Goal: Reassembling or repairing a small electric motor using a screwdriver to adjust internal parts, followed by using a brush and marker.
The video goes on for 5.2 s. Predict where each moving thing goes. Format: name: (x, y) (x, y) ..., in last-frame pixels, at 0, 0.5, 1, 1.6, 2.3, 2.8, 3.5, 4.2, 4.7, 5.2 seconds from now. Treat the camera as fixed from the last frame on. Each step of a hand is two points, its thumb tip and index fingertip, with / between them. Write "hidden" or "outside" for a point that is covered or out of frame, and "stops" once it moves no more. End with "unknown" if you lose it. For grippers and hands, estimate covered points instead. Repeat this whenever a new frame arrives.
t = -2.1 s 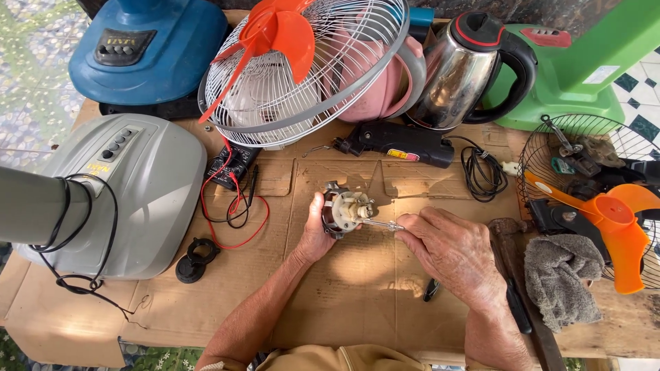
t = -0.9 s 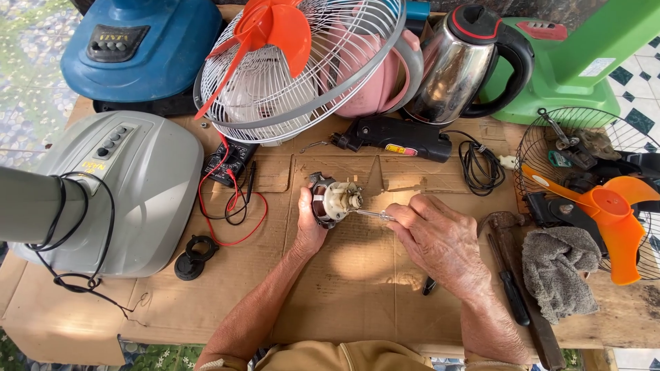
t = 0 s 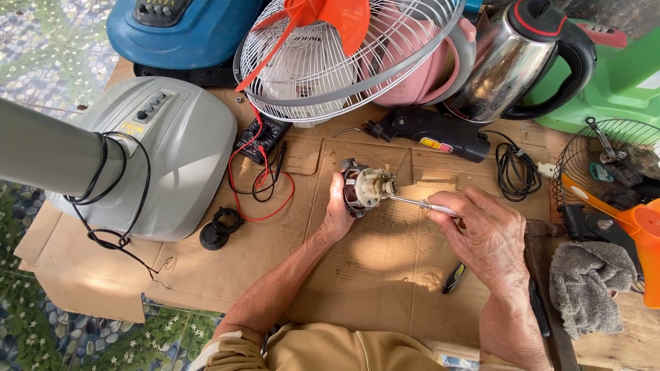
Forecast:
small electric motor with cream plastic gearbox: (366, 187) (367, 188) (367, 188) (369, 189) (369, 190) (366, 190) (367, 187) (369, 189) (373, 200) (370, 199)
left hand: (336, 176)/(361, 163) (337, 178)/(361, 167) (339, 179)/(363, 169) (340, 175)/(368, 173) (341, 174)/(368, 171) (342, 176)/(366, 171) (341, 170)/(363, 165) (343, 173)/(360, 166) (347, 177)/(380, 174) (344, 175)/(382, 178)
right hand: (430, 206)/(430, 202) (432, 205)/(431, 202) (434, 206)/(430, 201) (427, 214)/(430, 211) (434, 216)/(427, 214) (421, 217)/(421, 215) (420, 209)/(420, 209) (422, 209)/(423, 207) (444, 204)/(446, 201) (436, 212)/(438, 209)

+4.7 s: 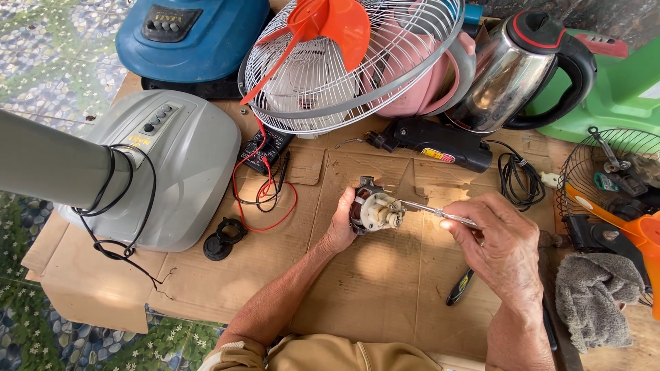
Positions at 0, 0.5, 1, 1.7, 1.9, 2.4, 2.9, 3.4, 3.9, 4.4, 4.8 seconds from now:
left hand: (350, 187)/(382, 185) (346, 186)/(384, 188) (347, 188)/(374, 185) (352, 195)/(374, 181) (351, 192)/(372, 179) (355, 192)/(377, 187) (352, 190)/(372, 181) (351, 186)/(373, 187) stops
right hand: (446, 215)/(448, 212) (439, 224)/(440, 221) (437, 225)/(441, 214) (439, 215)/(442, 216) (436, 222)/(442, 212) (448, 209)/(446, 208) (434, 212)/(444, 197) (440, 210)/(442, 205) (442, 208)/(444, 207) (434, 209)/(439, 181) (438, 216)/(451, 174)

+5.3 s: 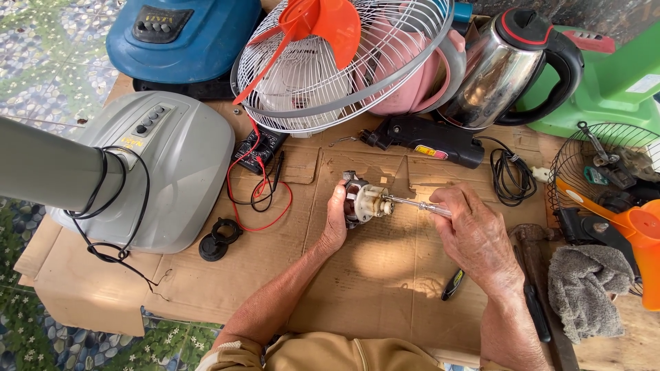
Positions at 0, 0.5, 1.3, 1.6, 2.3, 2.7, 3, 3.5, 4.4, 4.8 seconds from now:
small electric motor with cream plastic gearbox: (365, 201) (366, 201) (365, 201) (366, 201) (387, 193) (386, 197) (390, 202) (393, 204) (390, 204) (388, 202)
slim screwdriver with clear handle: (421, 205) (419, 200) (420, 200) (420, 204) (444, 196) (442, 201) (442, 210) (453, 231) (446, 231) (444, 228)
left hand: (341, 184)/(362, 183) (342, 185)/(361, 183) (343, 185)/(364, 181) (343, 185)/(362, 180) (362, 171)/(394, 171) (360, 173)/(396, 176) (365, 178)/(397, 178) (367, 196)/(385, 182) (363, 189)/(385, 174) (367, 184)/(388, 172)
right hand: (430, 213)/(431, 199) (430, 202)/(427, 200) (424, 202)/(429, 202) (426, 207)/(430, 201) (453, 198)/(457, 194) (444, 203)/(446, 204) (452, 214)/(444, 219) (456, 240)/(461, 227) (451, 238)/(454, 232) (445, 232)/(446, 225)

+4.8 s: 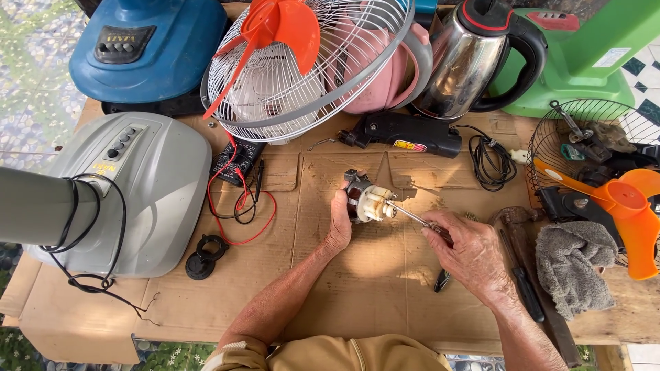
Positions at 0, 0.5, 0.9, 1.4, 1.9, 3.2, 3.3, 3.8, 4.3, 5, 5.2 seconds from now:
slim screwdriver with clear handle: (424, 222) (421, 217) (421, 214) (414, 211) (426, 219) (430, 217) (430, 217) (420, 214) (423, 217) (420, 223) (419, 222)
left hand: (345, 185)/(366, 171) (345, 183)/(363, 172) (344, 188)/(363, 181) (342, 184)/(366, 172) (330, 177)/(375, 175) (344, 186)/(371, 175) (344, 185)/(372, 176) (343, 180)/(379, 185) (339, 177)/(379, 184) (335, 175)/(381, 182) (334, 175)/(379, 182)
right hand: (426, 225)/(425, 219) (420, 220)/(422, 219) (420, 217)/(431, 220) (425, 216)/(427, 215) (441, 220)/(432, 209) (434, 222)/(442, 230) (431, 220)/(446, 228) (433, 220)/(436, 222) (427, 226)/(436, 222) (420, 229)/(431, 227) (419, 228)/(430, 225)

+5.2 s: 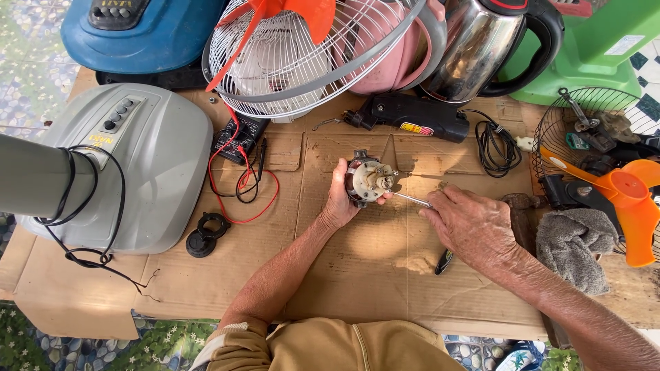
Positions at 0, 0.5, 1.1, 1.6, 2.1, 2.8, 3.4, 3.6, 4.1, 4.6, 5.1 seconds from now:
slim screwdriver with clear handle: (426, 204) (429, 201) (423, 195) (431, 194) (428, 203) (416, 200) (411, 201) (410, 201) (405, 202) stops
right hand: (426, 210)/(437, 207) (433, 201)/(444, 214) (439, 205)/(435, 197) (437, 197)/(434, 205) (433, 209)/(432, 199) (432, 204)/(426, 198) (417, 205)/(427, 210) (418, 206)/(428, 211) (415, 213)/(410, 204) stops

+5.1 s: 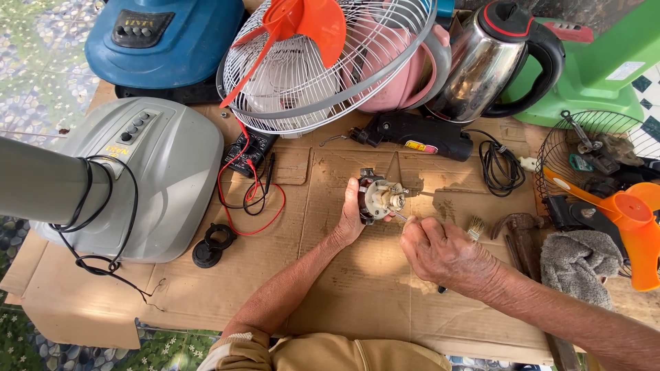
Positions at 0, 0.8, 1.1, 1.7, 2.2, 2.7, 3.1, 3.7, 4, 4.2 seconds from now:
small electric motor with cream plastic gearbox: (381, 197) (379, 197) (380, 197) (385, 197) (395, 145) (389, 145) stops
slim screwdriver with clear handle: (407, 218) (407, 217) (409, 217) (424, 217) (448, 186) (443, 185) (447, 190) (445, 187) stops
left hand: (352, 177)/(391, 182) (351, 177)/(390, 181) (351, 177)/(390, 181) (361, 178)/(389, 183) (370, 119)/(390, 104) (358, 116)/(390, 123) (359, 120)/(386, 122) (356, 120)/(385, 117) stops
right hand: (418, 227)/(415, 222) (420, 230)/(415, 219) (424, 230)/(422, 230) (438, 225)/(439, 223) (460, 184)/(457, 185) (459, 185)/(453, 185) (455, 189)/(457, 188) (457, 188)/(456, 187) (452, 191)/(455, 187) (451, 190)/(454, 188)

